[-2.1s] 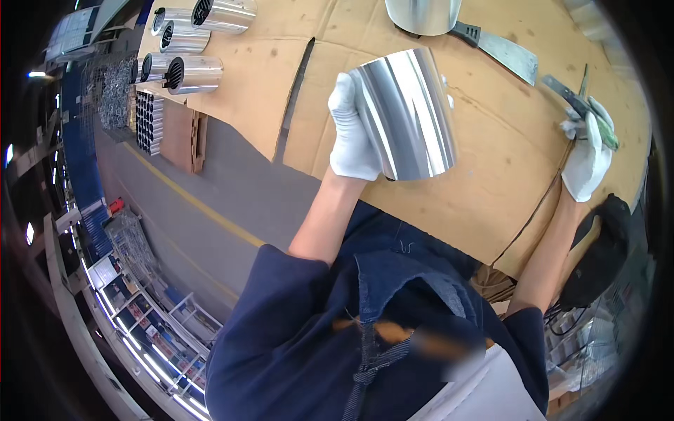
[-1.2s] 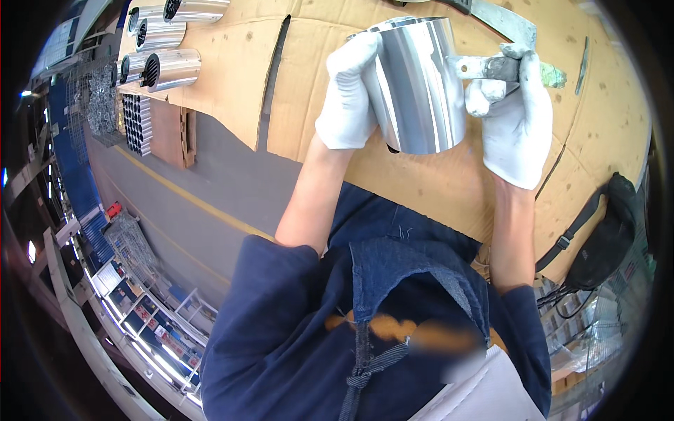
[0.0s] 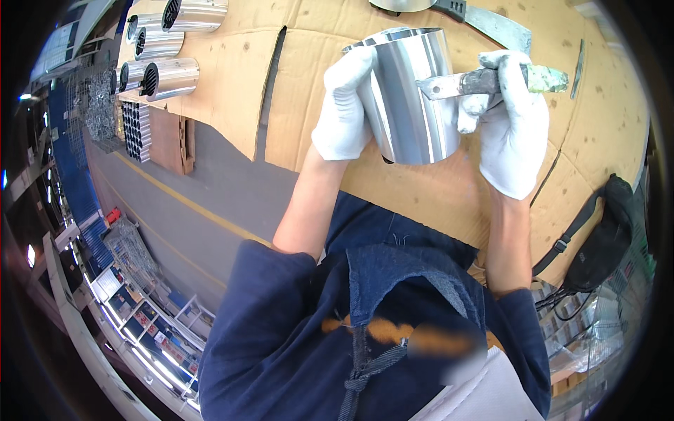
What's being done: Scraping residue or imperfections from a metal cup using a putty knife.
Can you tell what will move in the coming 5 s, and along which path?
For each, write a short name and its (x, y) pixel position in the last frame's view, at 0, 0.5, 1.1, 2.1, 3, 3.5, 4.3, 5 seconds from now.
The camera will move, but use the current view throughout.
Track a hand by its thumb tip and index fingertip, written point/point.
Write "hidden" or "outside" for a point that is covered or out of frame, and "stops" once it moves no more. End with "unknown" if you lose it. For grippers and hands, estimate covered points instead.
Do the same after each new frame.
shiny metal cup: (409, 96) (412, 98) (397, 104) hidden (399, 106) stops
scraper blade with green taped handle: (492, 81) (505, 71) (496, 82) (486, 73) (512, 64) (486, 72) (496, 73) (497, 77)
left hand: (362, 48)/(399, 39) (352, 46)/(408, 46) (320, 61)/(401, 44) unknown
right hand: (513, 66)/(485, 57) (537, 73)/(508, 49) (530, 76)/(490, 55) (516, 68)/(481, 50) (529, 75)/(506, 52) (515, 63)/(487, 50) (521, 72)/(498, 54) (513, 75)/(499, 43)

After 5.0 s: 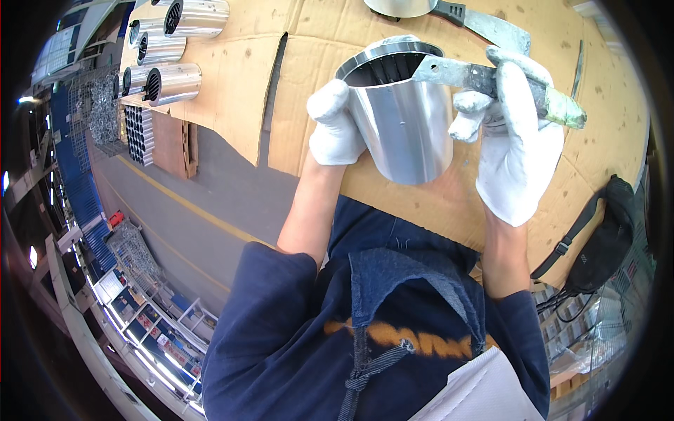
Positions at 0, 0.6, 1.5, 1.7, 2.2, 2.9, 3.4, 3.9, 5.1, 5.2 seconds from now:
shiny metal cup: (400, 113) (399, 113) (399, 114) (399, 114) (399, 114) (398, 114) (411, 100) (417, 100) stops
scraper blade with green taped handle: (495, 83) (523, 92) (476, 94) (476, 94) (477, 94) (478, 94) (511, 122) (517, 123) (501, 115) (499, 115)
left hand: (331, 81)/(401, 43) (312, 76)/(394, 50) (308, 80)/(395, 49) (306, 79)/(392, 50) (304, 82)/(392, 51) (304, 82)/(395, 49) (341, 39)/(401, 45) (334, 40)/(377, 36) (354, 22)/(410, 38) (354, 25)/(411, 39)
right hand: (511, 81)/(497, 49) (564, 98)/(528, 64) (508, 84)/(476, 71) (504, 83)/(475, 70) (504, 83)/(476, 73) (505, 81)/(479, 70) (536, 129)/(516, 103) (545, 126)/(519, 104) (528, 114)/(502, 96) (525, 110)/(499, 95)

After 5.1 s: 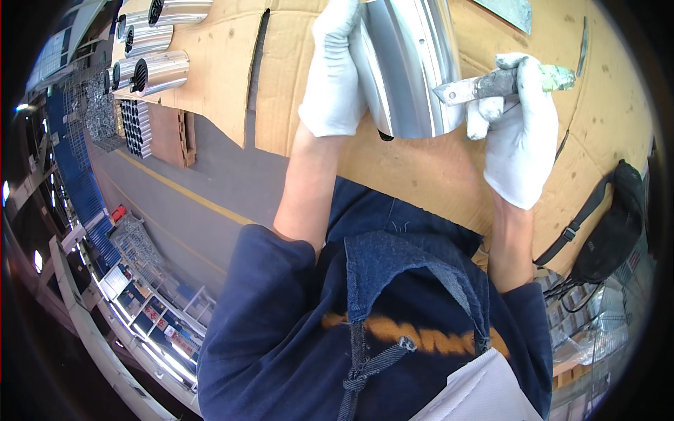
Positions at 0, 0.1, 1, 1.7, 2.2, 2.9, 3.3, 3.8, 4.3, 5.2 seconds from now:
scraper blade with green taped handle: (503, 83) (501, 83) (501, 77) (502, 69) (504, 68) (498, 47) (497, 49) (493, 63) (500, 59) (508, 76)
right hand: (533, 82)/(502, 63) (530, 78)/(499, 62) (534, 68)/(494, 56) (536, 61)/(500, 45) (536, 59)/(498, 43) (529, 40)/(494, 23) (529, 42)/(496, 25) (520, 54)/(487, 40) (534, 53)/(498, 35) (537, 67)/(500, 50)

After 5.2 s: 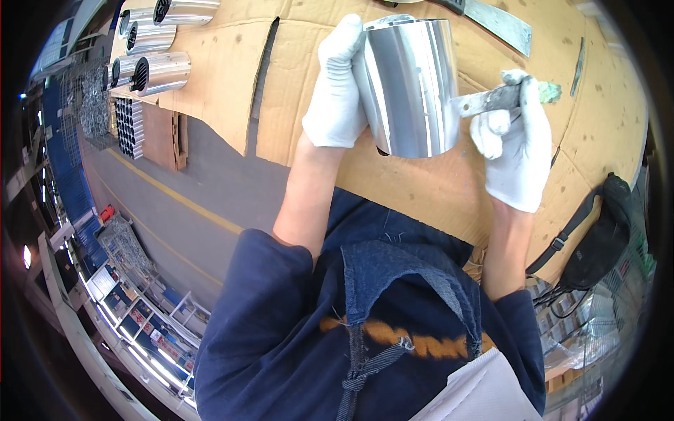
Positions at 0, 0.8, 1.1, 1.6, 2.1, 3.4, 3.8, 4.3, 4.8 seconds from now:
shiny metal cup: (409, 88) (410, 88) (410, 88) (404, 88) (406, 90) (390, 88) (397, 88) (419, 88) (418, 86)
scraper blade with green taped handle: (505, 98) (499, 102) (497, 97) (487, 86) (494, 89) (506, 101) (513, 100) (512, 85) (496, 69)
left hand: (344, 17)/(403, 27) (342, 18)/(402, 28) (343, 17)/(400, 25) (333, 19)/(398, 25) (335, 18)/(395, 27) (309, 32)/(375, 32) (312, 28)/(385, 21) (353, 33)/(390, 15) (360, 34)/(392, 25)
right hand: (533, 90)/(500, 73) (525, 96)/(493, 81) (529, 89)/(497, 75) (518, 79)/(482, 66) (524, 81)/(490, 67) (549, 118)/(525, 89) (543, 112)/(524, 84) (538, 89)/(515, 71) (524, 73)/(498, 54)

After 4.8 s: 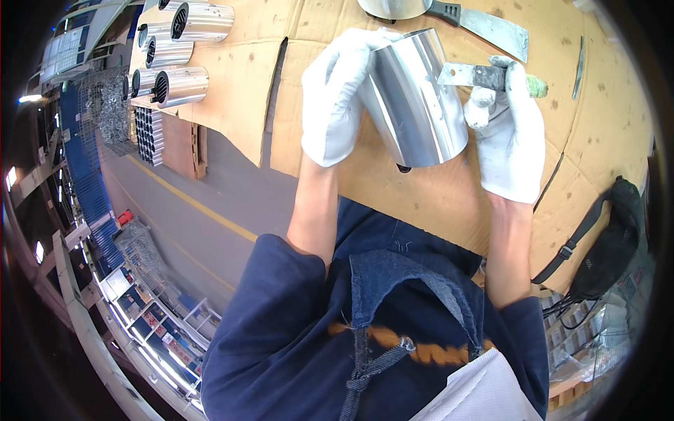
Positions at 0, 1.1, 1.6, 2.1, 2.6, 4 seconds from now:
shiny metal cup: (414, 99) (412, 94) (417, 97) (410, 92) (403, 88) (418, 89)
scraper blade with green taped handle: (492, 78) (507, 100) (493, 96) (493, 97) (518, 122) (556, 118)
left hand: (357, 53)/(388, 42) (365, 37)/(369, 26) (382, 42)/(382, 31) unknown
right hand: (520, 80)/(494, 62) (534, 101)/(511, 83) (515, 94)/(497, 79) (515, 92)/(493, 77) (542, 120)/(522, 100) (565, 118)/(554, 98)

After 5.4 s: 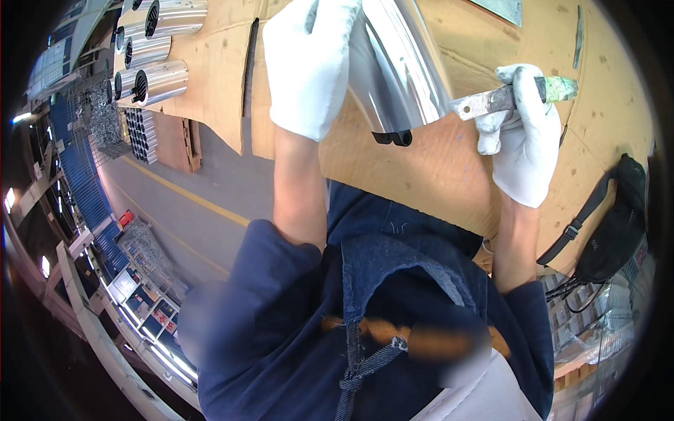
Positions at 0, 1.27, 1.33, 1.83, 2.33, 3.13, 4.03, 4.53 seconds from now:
scraper blade with green taped handle: (514, 97) (488, 88) (488, 87) (504, 102) (485, 105) (487, 111) (495, 107) (580, 50)
left hand: outside outside outside outside outside outside outside (380, 3)/(366, 4)
right hand: (526, 78)/(499, 69) (497, 72)/(470, 71) (496, 71)/(469, 70) (530, 100)/(505, 78) (502, 106)/(486, 88) (503, 111)/(488, 90) (514, 105)/(501, 87) (579, 46)/(572, 32)

